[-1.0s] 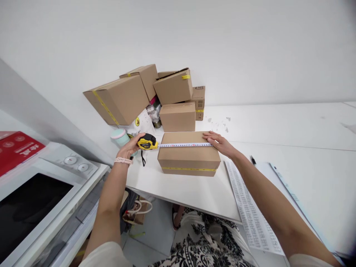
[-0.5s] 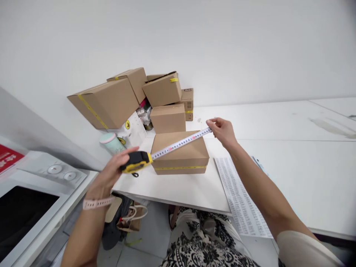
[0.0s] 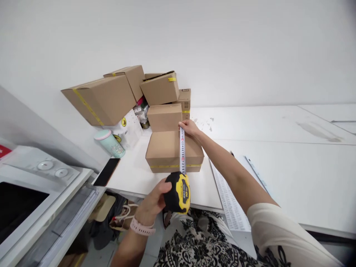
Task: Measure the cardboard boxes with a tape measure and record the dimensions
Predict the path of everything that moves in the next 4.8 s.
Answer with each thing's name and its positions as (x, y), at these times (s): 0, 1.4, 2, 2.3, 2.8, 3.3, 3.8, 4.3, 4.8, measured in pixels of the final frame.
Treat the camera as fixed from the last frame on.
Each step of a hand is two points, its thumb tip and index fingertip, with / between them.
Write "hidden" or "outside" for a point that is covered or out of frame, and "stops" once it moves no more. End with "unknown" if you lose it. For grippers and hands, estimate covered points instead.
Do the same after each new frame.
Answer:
yellow and black tape measure: (178, 192) (177, 197) (142, 181) (145, 170) (186, 208) (186, 192) (189, 202) stops
long cardboard box with yellow tape stripe: (174, 151) (174, 151) (175, 152) (184, 151) (181, 149) stops
left hand: (172, 185)/(182, 179) (173, 196)/(179, 180) (136, 179)/(141, 168) (138, 168)/(143, 157) (180, 201)/(192, 187) (182, 182)/(191, 177) (187, 193)/(197, 187) stops
right hand: (178, 124)/(180, 130) (179, 120)/(181, 126) (202, 163)/(199, 149) (209, 147)/(211, 137) (201, 124)/(195, 124) (187, 124)/(185, 130) (184, 129)/(185, 131) stops

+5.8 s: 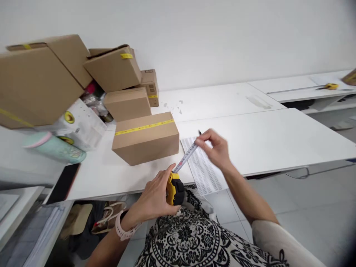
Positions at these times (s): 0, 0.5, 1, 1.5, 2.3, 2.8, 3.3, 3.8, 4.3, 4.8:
yellow and black tape measure: (175, 190) (166, 173) (159, 167) stops
black and clear pen: (200, 133) (205, 139) (221, 121) (219, 127) (215, 124) stops
left hand: (181, 206)/(176, 164) (164, 177)/(171, 159) (191, 167)/(192, 155) (212, 152)/(206, 143) stops
right hand: (194, 142)/(197, 145) (202, 138)/(206, 138) (212, 125)/(209, 121) (204, 130)/(205, 134) (204, 133)/(207, 135) stops

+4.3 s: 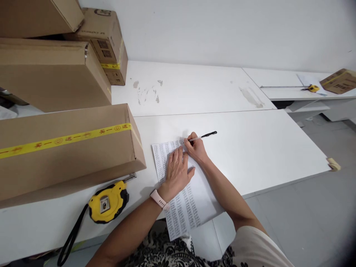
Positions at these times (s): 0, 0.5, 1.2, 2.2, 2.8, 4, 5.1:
black and clear pen: (201, 136) (202, 136) (202, 136) (202, 136) (203, 136) (202, 135) (196, 145)
right hand: (184, 139)/(189, 143) (185, 140)/(189, 143) (185, 140)/(189, 143) (185, 140)/(190, 142) (186, 139)/(190, 142) (186, 139)/(190, 142) (191, 139)/(183, 136)

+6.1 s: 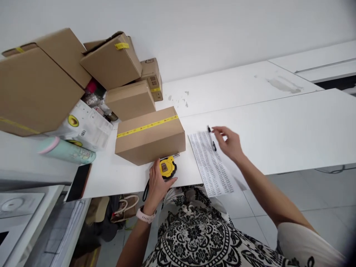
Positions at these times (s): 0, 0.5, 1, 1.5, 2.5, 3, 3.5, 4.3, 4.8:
yellow and black tape measure: (167, 168) (142, 178) (122, 174) (120, 166) (179, 141) (164, 144) (95, 167) stops
long cardboard box with yellow tape stripe: (150, 136) (150, 136) (152, 139) (168, 154) stops
left hand: (173, 176)/(159, 158) (147, 187)/(134, 166) (116, 180)/(118, 158) (112, 163)/(123, 152) (191, 131)/(184, 140) (173, 135)/(167, 138) (97, 157)/(103, 157) stops
right hand: (215, 133)/(210, 129) (196, 149)/(191, 142) (185, 147)/(184, 134) (200, 147)/(201, 136) (203, 137)/(194, 130) (195, 140)/(186, 137) (193, 140)/(186, 137) (192, 141)/(185, 138) (192, 141)/(187, 135)

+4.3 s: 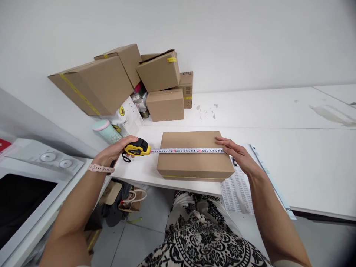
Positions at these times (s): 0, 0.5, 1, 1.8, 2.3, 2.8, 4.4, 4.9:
yellow and black tape measure: (137, 148) (137, 147) (170, 226) (214, 248) (194, 247) (195, 246) (149, 180) (178, 192)
long cardboard box with yellow tape stripe: (194, 156) (194, 156) (194, 156) (194, 156) (194, 156) (194, 156) (195, 155) (193, 138)
left hand: (139, 139)/(139, 144) (139, 140)/(140, 143) (162, 233)/(183, 200) (211, 243)/(220, 217) (190, 235)/(204, 212) (187, 235)/(201, 210) (140, 182)/(148, 161) (172, 179)/(184, 168)
right hand: (224, 147)/(217, 143) (224, 147)/(218, 141) (227, 116)/(222, 117) (196, 129)/(196, 131) (197, 130)/(198, 133) (197, 130)/(199, 133) (231, 156)/(230, 141) (220, 121)/(218, 114)

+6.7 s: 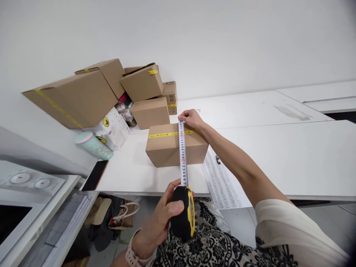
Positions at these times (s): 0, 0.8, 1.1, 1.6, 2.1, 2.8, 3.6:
yellow and black tape measure: (183, 212) (186, 180) (182, 177) (182, 173) (182, 173) (178, 172) (178, 172)
black and clear pen: (218, 159) (217, 150) (228, 144) (244, 142) (243, 146) (237, 136) (235, 137)
left hand: (181, 200)/(184, 183) (185, 186)/(192, 167) (180, 182)/(188, 166) (181, 181)/(186, 163) (184, 181)/(188, 163) (229, 160)/(226, 155) (229, 161)/(224, 153)
right hand: (179, 118)/(180, 120) (214, 151)/(217, 149) (227, 144)/(221, 143) (245, 134)/(239, 142) (232, 140)/(229, 144) (220, 140)/(222, 141) (221, 142)/(225, 144)

